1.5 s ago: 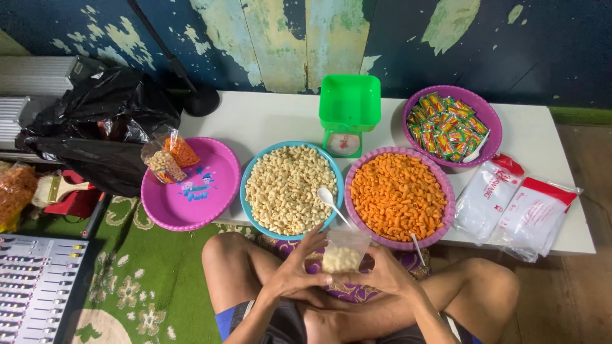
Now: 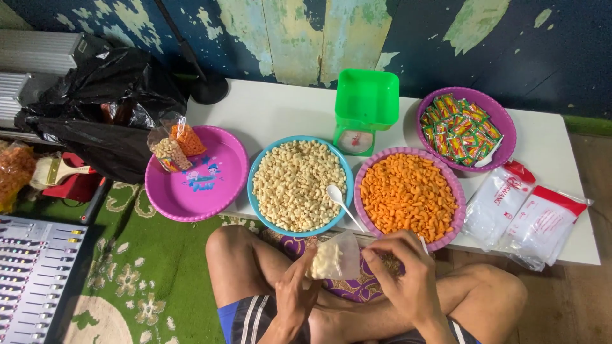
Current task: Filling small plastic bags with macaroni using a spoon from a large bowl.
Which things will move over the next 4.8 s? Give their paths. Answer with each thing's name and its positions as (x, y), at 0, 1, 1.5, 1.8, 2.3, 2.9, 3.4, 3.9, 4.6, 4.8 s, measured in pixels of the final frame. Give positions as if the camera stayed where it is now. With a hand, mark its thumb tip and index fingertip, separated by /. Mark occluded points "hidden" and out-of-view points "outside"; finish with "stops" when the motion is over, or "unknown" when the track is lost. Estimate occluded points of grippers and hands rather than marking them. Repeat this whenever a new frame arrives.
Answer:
small clear plastic bag of pale macaroni: (334, 258) (327, 270) (313, 251) (273, 242) (276, 243) (267, 231) (271, 227) (271, 227) (287, 224) (296, 227)
white plastic spoon: (343, 205) (343, 205) (343, 205) (344, 205) (340, 195) (336, 163) (326, 173) (326, 177) (336, 178) (341, 183)
left hand: (317, 276)/(312, 249) (327, 301)/(330, 272) (315, 277)/(308, 247) (279, 259)/(257, 242) (278, 258)/(261, 243) (268, 244)/(252, 231) (270, 240)/(256, 227) (271, 241)/(256, 227) (286, 242)/(277, 224) (296, 245)/(288, 224)
right hand: (367, 254)/(368, 252) (355, 275)/(344, 256) (362, 229)/(356, 217) (360, 224)/(363, 220) (351, 213)/(354, 213) (348, 169)/(352, 174) (335, 177)/(341, 177) (338, 173)/(339, 175) (353, 174)/(351, 181) (362, 177)/(360, 183)

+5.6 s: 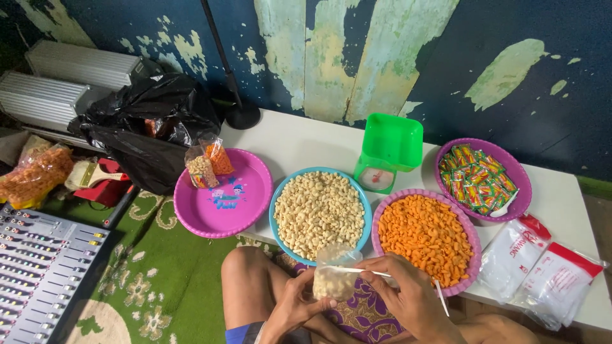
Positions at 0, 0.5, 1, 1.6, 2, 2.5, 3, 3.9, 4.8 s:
small clear plastic bag of pale macaroni: (336, 275) (338, 279) (336, 280) (328, 274) (317, 263) (277, 249) (286, 250) (287, 252) (321, 265)
white plastic spoon: (355, 270) (359, 275) (359, 271) (348, 270) (348, 251) (360, 204) (349, 206) (348, 212) (358, 244)
left hand: (338, 301)/(335, 268) (338, 306)/(334, 273) (339, 306)/(333, 270) (331, 297)/(325, 267) (318, 282)/(315, 261) (278, 264)/(264, 245) (281, 265)/(272, 246) (284, 267)/(273, 249) (319, 284)/(312, 257)
right hand: (366, 279)/(368, 273) (372, 282)/(376, 280) (378, 278)/(379, 273) (358, 276)/(362, 270) (365, 257)/(367, 253) (372, 206)/(375, 212) (361, 205)/(365, 214) (363, 207)/(364, 214) (378, 241)/(379, 248)

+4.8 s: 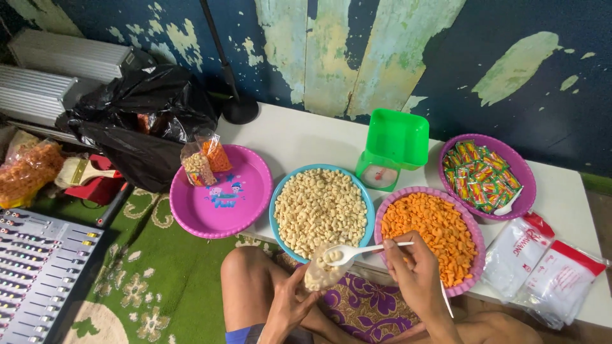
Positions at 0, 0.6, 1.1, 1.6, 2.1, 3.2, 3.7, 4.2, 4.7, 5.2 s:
small clear plastic bag of pale macaroni: (326, 269) (332, 279) (300, 266) (290, 263) (291, 260) (332, 268) (336, 277) stops
white plastic spoon: (365, 249) (367, 291) (396, 236) (363, 218) (359, 217) (376, 255) (379, 278) (376, 287) (377, 286) (368, 284)
left hand: (324, 289)/(316, 261) (334, 304)/(329, 282) (306, 288)/(294, 264) (290, 282)/(273, 259) (289, 278)/(276, 255) (330, 289)/(321, 259) (334, 301)/(326, 268) (334, 302)/(328, 270) (331, 300)/(324, 268) (333, 299)/(328, 273)
right hand: (387, 247)/(387, 254) (384, 303)/(385, 295) (421, 243)/(421, 245) (375, 216)/(379, 223) (374, 215)/(374, 222) (397, 257)/(396, 260) (394, 291)/(394, 281) (390, 296)/(392, 288) (391, 299)/(395, 291) (381, 294)/(385, 288)

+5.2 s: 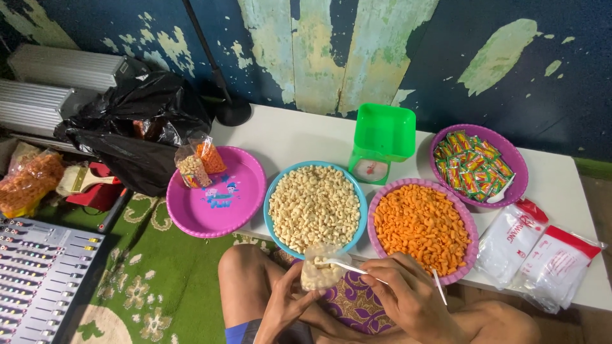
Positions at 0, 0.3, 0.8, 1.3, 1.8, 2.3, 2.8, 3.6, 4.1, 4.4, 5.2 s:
small clear plastic bag of pale macaroni: (323, 269) (304, 256) (282, 250) (291, 246) (296, 243) (321, 254) (332, 264) (333, 271) (333, 271) (333, 270) (285, 253)
white plastic spoon: (353, 269) (390, 231) (373, 217) (365, 220) (368, 220) (375, 222) (365, 264) (373, 274) (360, 275) (364, 270) (374, 207)
left hand: (326, 289)/(320, 265) (308, 276)/(300, 254) (284, 267)/(271, 247) (290, 262)/(280, 244) (295, 260)/(285, 241) (319, 273)/(313, 250) (331, 286)/(324, 256) (328, 288)/(322, 259) (328, 290)/(321, 261) (330, 289)/(323, 259) (289, 270)/(273, 251)
right hand: (366, 279)/(370, 273) (414, 240)/(417, 242) (387, 222)/(388, 220) (376, 220)/(376, 222) (385, 221)/(383, 221) (400, 222)/(395, 221) (382, 274)/(384, 265) (389, 285)/(390, 280) (375, 287)/(371, 281) (374, 281)/(376, 275) (386, 211)/(386, 209)

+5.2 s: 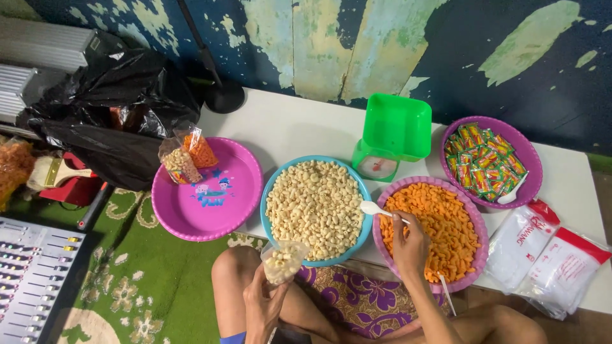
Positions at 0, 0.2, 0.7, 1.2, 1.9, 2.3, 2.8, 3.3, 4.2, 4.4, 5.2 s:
small clear plastic bag of pale macaroni: (284, 262) (285, 261) (291, 256) (299, 260) (340, 281) (343, 292) (338, 292) (338, 293) (339, 310) (342, 328) (345, 314)
white plastic spoon: (382, 212) (373, 213) (373, 217) (374, 222) (385, 266) (369, 305) (384, 310) (370, 313) (393, 295) (446, 288) (468, 310)
left hand: (289, 281)/(271, 259) (290, 277)/(275, 257) (295, 274)/(280, 253) (301, 279)/(288, 255) (340, 306)/(331, 270) (346, 319)/(336, 283) (341, 321)/(332, 284) (336, 319)/(327, 279) (337, 341)/(337, 299) outside/(341, 309) (353, 343)/(343, 298)
right hand: (396, 218)/(395, 214) (384, 217)/(384, 214) (387, 219)/(383, 221) (395, 226)/(392, 224) (414, 272)/(406, 268) (393, 322)/(384, 307) (412, 331)/(406, 316) (395, 329)/(386, 313) (407, 318)/(390, 295) (381, 332)/(379, 328) (403, 337)/(372, 299)

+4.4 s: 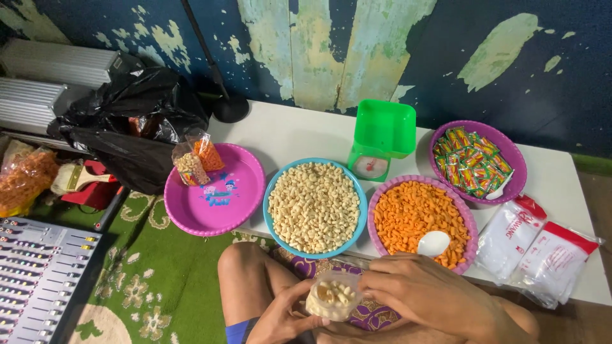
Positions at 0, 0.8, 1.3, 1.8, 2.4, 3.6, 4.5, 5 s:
small clear plastic bag of pale macaroni: (334, 296) (338, 289) (303, 275) (294, 271) (305, 260) (332, 265) (334, 275) (318, 267)
white plastic spoon: (424, 254) (439, 267) (374, 233) (370, 203) (367, 213) (387, 233) (367, 278) (395, 253)
left hand: (330, 318)/(334, 284) (344, 312)/(336, 275) (312, 292)/(298, 268) (303, 287)/(290, 272) (311, 276)/(297, 257) (337, 285)/(329, 259) (338, 296)/(331, 269) (323, 286)/(307, 261)
right hand: (367, 295)/(366, 293) (385, 295)/(358, 264) (398, 219)/(384, 219) (380, 204)/(377, 201) (376, 215)/(375, 213) (419, 237)/(409, 234) (386, 304)/(385, 294) (423, 270)/(419, 259)

